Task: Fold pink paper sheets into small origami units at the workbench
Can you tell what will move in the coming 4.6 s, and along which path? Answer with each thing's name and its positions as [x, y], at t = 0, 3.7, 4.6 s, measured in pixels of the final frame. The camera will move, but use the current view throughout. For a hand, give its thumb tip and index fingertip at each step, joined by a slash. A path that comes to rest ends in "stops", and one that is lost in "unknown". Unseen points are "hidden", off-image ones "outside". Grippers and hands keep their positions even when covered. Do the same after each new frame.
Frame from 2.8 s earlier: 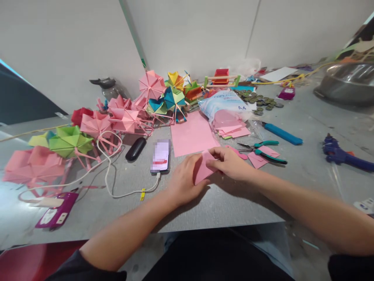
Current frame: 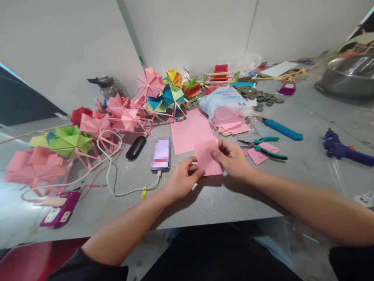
creased pink paper strip: [208, 158] [202, 159] [192, 160]
left hand: [209, 171]/[206, 164] [232, 237]/[240, 229] [214, 210]/[204, 172]
right hand: [208, 149]/[214, 155] [211, 164]/[207, 155] [207, 161]/[210, 144]

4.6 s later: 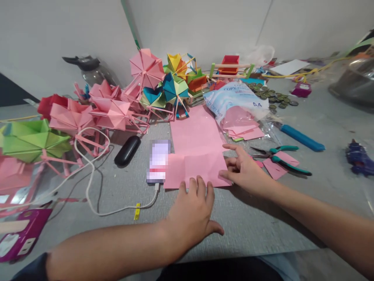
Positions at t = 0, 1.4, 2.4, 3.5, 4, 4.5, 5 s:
creased pink paper strip: [198, 169] [199, 170] [198, 170] [195, 169] [195, 168] [197, 163] [197, 162]
left hand: [225, 233]/[211, 184] [222, 229]/[214, 187] [224, 228]/[218, 187] [222, 228]/[215, 187] [220, 229]/[215, 186] [214, 206]/[205, 174] [212, 197]/[204, 174]
right hand: [218, 173]/[219, 151] [219, 183]/[225, 185] [221, 185]/[227, 188] [214, 182]/[209, 178] [213, 181]/[203, 166] [216, 180]/[206, 162] [217, 184]/[218, 179]

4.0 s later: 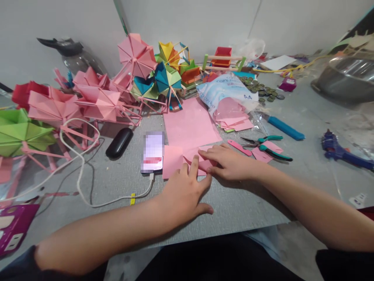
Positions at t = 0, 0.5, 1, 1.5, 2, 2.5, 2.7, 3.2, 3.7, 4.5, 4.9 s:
creased pink paper strip: [188, 158] [191, 153] [190, 152] [191, 151] [193, 150] [191, 150] [191, 151] [191, 152] [192, 154] [192, 151] [192, 150]
left hand: [212, 212]/[208, 175] [207, 192]/[198, 164] [205, 185]/[197, 164] [204, 182]/[199, 158] [204, 178]/[198, 159] [202, 181]/[199, 158] [202, 184]/[201, 161] [199, 190]/[208, 169] [196, 190]/[195, 166] [204, 198]/[203, 163] [203, 195]/[200, 159]
right hand: [205, 170]/[196, 156] [208, 169]/[199, 153] [209, 172]/[210, 168] [207, 172]/[201, 163] [206, 173]/[198, 153] [208, 172]/[208, 164] [209, 173]/[207, 165] [208, 162]/[200, 156] [208, 168]/[200, 155] [213, 160]/[209, 160] [212, 162]/[212, 163]

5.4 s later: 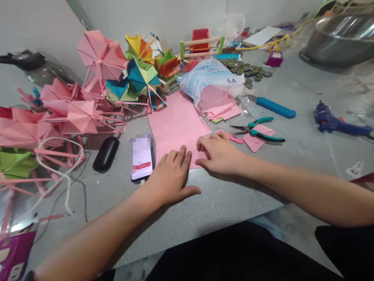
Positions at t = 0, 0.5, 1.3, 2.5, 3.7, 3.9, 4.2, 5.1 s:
creased pink paper strip: [185, 147] [182, 150] [184, 150] [181, 148] [194, 174] [197, 174] [195, 172] [197, 170]
left hand: [198, 191]/[190, 154] [204, 195]/[197, 160] [207, 198]/[204, 164] [190, 168]/[191, 160] [186, 184]/[182, 184] [192, 191]/[184, 188] [197, 188]/[191, 185] [202, 195]/[197, 191]
right hand: [197, 161]/[198, 152] [204, 161]/[203, 151] [209, 160]/[200, 165] [198, 155]/[204, 163] [200, 181]/[201, 184] [203, 178]/[203, 186] [203, 190]/[206, 179] [206, 196]/[208, 190]

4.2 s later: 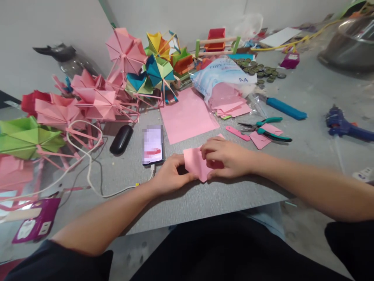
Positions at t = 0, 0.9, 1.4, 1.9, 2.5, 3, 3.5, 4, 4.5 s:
creased pink paper strip: [200, 162] [203, 160] [204, 162] [206, 169] [207, 166] [204, 165] [205, 164] stops
left hand: [201, 175]/[196, 173] [205, 182]/[200, 179] [195, 184]/[192, 168] [197, 185]/[201, 187] [202, 175]/[198, 155] [203, 175]/[202, 154] [198, 171]/[197, 167] [199, 175]/[201, 178] [200, 195]/[203, 188]
right hand: [206, 179]/[210, 170] [208, 184]/[211, 179] [213, 188]/[216, 183] [216, 190]/[224, 183] [213, 192]/[219, 182] unknown

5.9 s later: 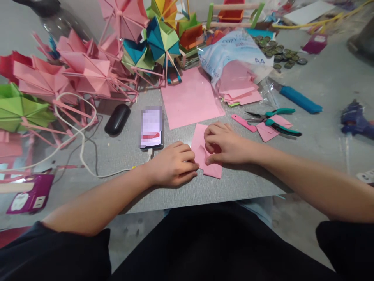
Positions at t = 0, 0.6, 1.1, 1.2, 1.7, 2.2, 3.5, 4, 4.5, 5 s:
creased pink paper strip: [204, 151] [203, 149] [200, 141] [199, 141] [200, 140] [206, 165] [206, 163] [209, 162] [208, 165] [205, 163]
left hand: [197, 173]/[197, 173] [199, 165]/[196, 164] [201, 160]/[195, 160] [201, 159]/[195, 159] [204, 165]/[201, 160] [205, 174]/[206, 171] [197, 163]/[202, 160] [203, 163]/[205, 157] [206, 162]/[205, 169] [200, 162]/[206, 159]
right hand: [204, 162]/[214, 154] [207, 175]/[208, 162] [208, 162]/[210, 160] [207, 164]/[209, 161] [215, 159]/[212, 162] [214, 173]/[209, 173] [214, 152]/[208, 158] [213, 144]/[210, 152] [212, 148]/[212, 157] [216, 154]/[207, 159]

